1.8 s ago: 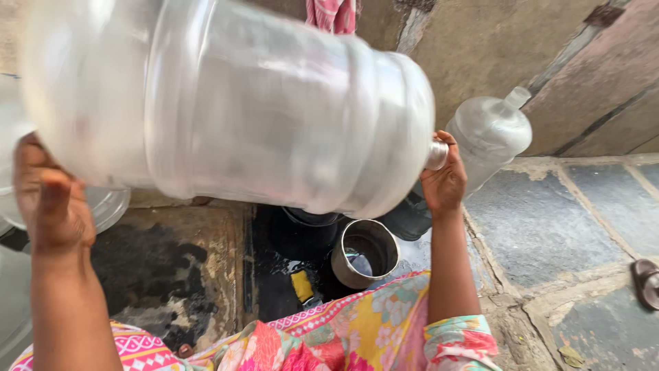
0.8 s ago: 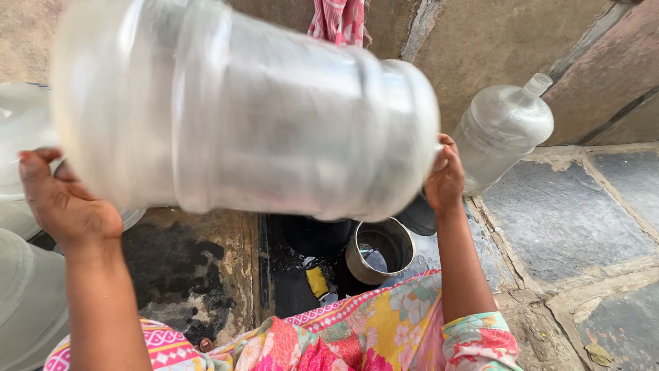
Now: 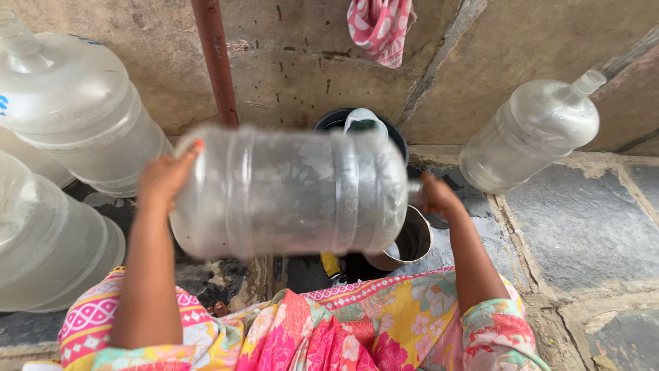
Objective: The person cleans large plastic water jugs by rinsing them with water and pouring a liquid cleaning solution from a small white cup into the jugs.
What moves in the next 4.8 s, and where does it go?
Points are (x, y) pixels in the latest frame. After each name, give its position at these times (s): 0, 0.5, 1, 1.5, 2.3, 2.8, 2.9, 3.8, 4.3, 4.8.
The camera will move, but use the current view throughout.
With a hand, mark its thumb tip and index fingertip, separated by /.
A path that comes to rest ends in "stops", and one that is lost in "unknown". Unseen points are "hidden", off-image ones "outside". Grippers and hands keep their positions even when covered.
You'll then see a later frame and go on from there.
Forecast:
large clear plastic water jug: (290, 192) (278, 104) (294, 167) (290, 103) (287, 108) (295, 215) (295, 190) (293, 217) (289, 106) (290, 211)
left hand: (199, 144)/(178, 170) (178, 144)/(137, 93) (198, 152)/(185, 153) (194, 163)/(143, 98) (174, 181)/(117, 119) (223, 165)/(194, 181) (211, 158)/(188, 164) (221, 162)/(187, 187) (190, 169)/(114, 81) (217, 163)/(186, 180)
right hand: (428, 169)/(421, 192) (499, 143)/(474, 138) (457, 156)/(443, 174) (486, 149)/(461, 142) (521, 145)/(489, 138) (421, 184)/(418, 205) (438, 166)/(427, 184) (419, 179)/(418, 214) (490, 139)/(481, 122) (420, 178)/(416, 206)

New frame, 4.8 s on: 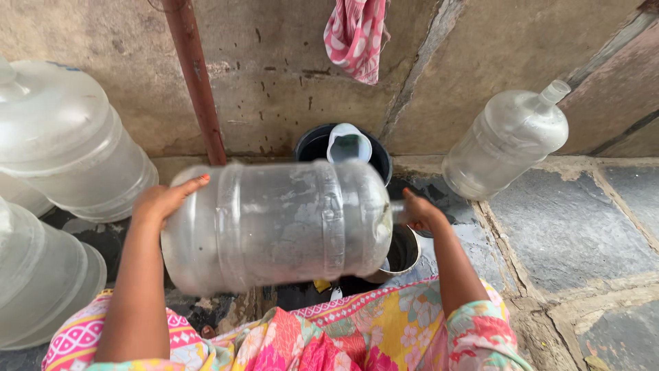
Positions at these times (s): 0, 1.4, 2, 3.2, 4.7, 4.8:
large clear plastic water jug: (278, 225) (286, 114) (275, 207) (271, 111) (277, 143) (275, 200)
left hand: (201, 180)/(171, 199) (158, 180)/(106, 106) (192, 168)/(171, 179) (129, 141)/(133, 112) (179, 158)/(155, 130) (194, 169)/(167, 173)
right hand: (405, 186)/(403, 214) (483, 146)/(463, 131) (411, 175)/(407, 201) (458, 149)/(440, 148) (441, 161)/(421, 173) (412, 178)/(402, 203)

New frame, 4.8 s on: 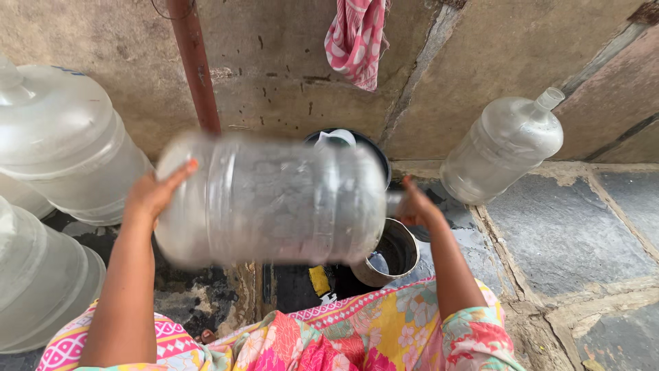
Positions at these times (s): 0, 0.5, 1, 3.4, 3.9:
large clear plastic water jug: (273, 201) (263, 102) (280, 185) (424, 99) (398, 125)
left hand: (193, 171)/(166, 176) (122, 158)/(104, 104) (198, 162)/(174, 165) (415, 102)/outside (399, 189)/(377, 180)
right hand: (408, 178)/(399, 202) (460, 144)/(439, 143) (416, 177)/(404, 196) (336, 191)/(326, 182) (373, 192)/(367, 182)

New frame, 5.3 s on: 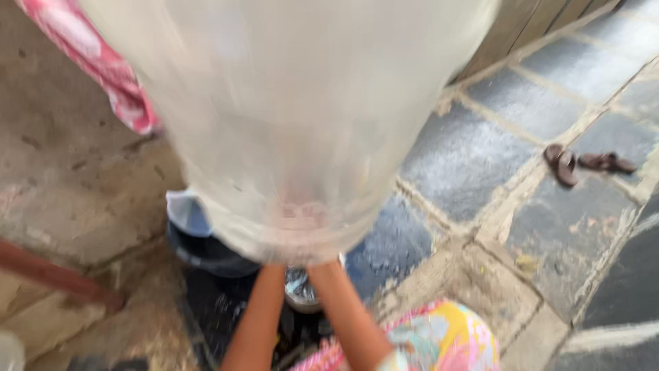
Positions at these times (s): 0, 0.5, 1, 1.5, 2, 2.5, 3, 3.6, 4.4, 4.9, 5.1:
large clear plastic water jug: (293, 118) (307, 116) (266, 124) (279, 122) (306, 118) (299, 108) (321, 118) (319, 110) (318, 124) (153, 176) outside
left hand: (310, 198)/(292, 200) (313, 201)/(294, 203) (307, 215)/(293, 215) (306, 214)/(292, 214) (312, 193)/(295, 192) (312, 195)/(295, 193) (310, 213)/(296, 209) (311, 204)/(297, 198) (327, 209)/(313, 200) (346, 194)/(329, 177) (238, 175)/(247, 153)
right hand: (300, 205)/(293, 195) (298, 201)/(292, 190) (302, 208)/(297, 198) (309, 225)/(306, 218) (306, 198)/(302, 186) (296, 191)/(292, 179) (310, 224)/(308, 215) (302, 199)/(299, 186) (311, 206)/(310, 193) (311, 239)/(309, 229) (307, 234)/(303, 221)

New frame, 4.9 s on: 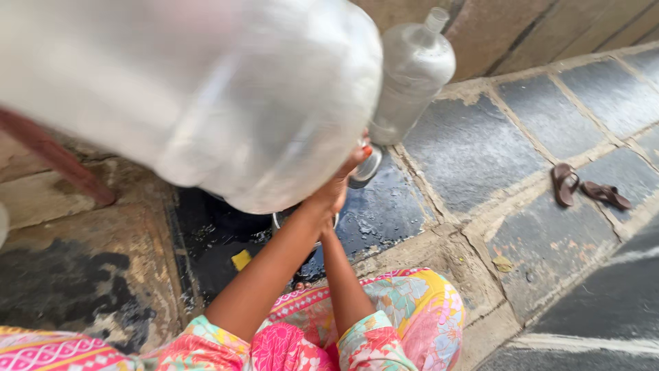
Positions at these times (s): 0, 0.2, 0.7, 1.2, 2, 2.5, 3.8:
large clear plastic water jug: (206, 88) (73, 152) (116, 222) (98, 169) (85, 212) stops
small white plastic cup with handle: (215, 126) (215, 126) (215, 126) (215, 126) (238, 120) (98, 59) outside
left hand: (367, 158)/(354, 140) (284, 105)/(293, 90) (113, 159)/(158, 137) (86, 170)/(135, 149) (95, 155)/(63, 154) (155, 151)/(109, 154) (154, 161)/(96, 150)
right hand: (314, 203)/(314, 193) (312, 196)/(311, 184) (320, 213)/(318, 204) (245, 141)/(252, 112) (284, 117)/(284, 107) (206, 31)/(193, 11) (110, 29)/outside

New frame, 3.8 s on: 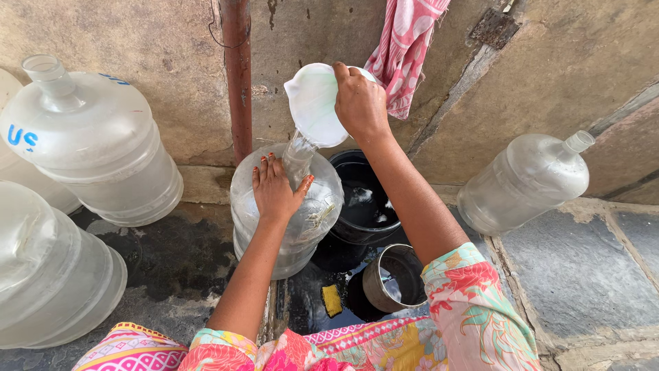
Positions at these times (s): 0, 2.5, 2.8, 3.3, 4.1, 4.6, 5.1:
large clear plastic water jug: (285, 211) (289, 146) (289, 145) (288, 138) (287, 199) (293, 160) (287, 150)
small white plastic cup with handle: (323, 104) hidden hidden hidden (397, 189) hidden hidden
left hand: (311, 178)/(275, 158) (175, 219)/(178, 191) (197, 125)/(163, 109) (188, 146)/(175, 118) (205, 174)/(180, 181) (224, 178)/(186, 137) (192, 155)/(168, 145)

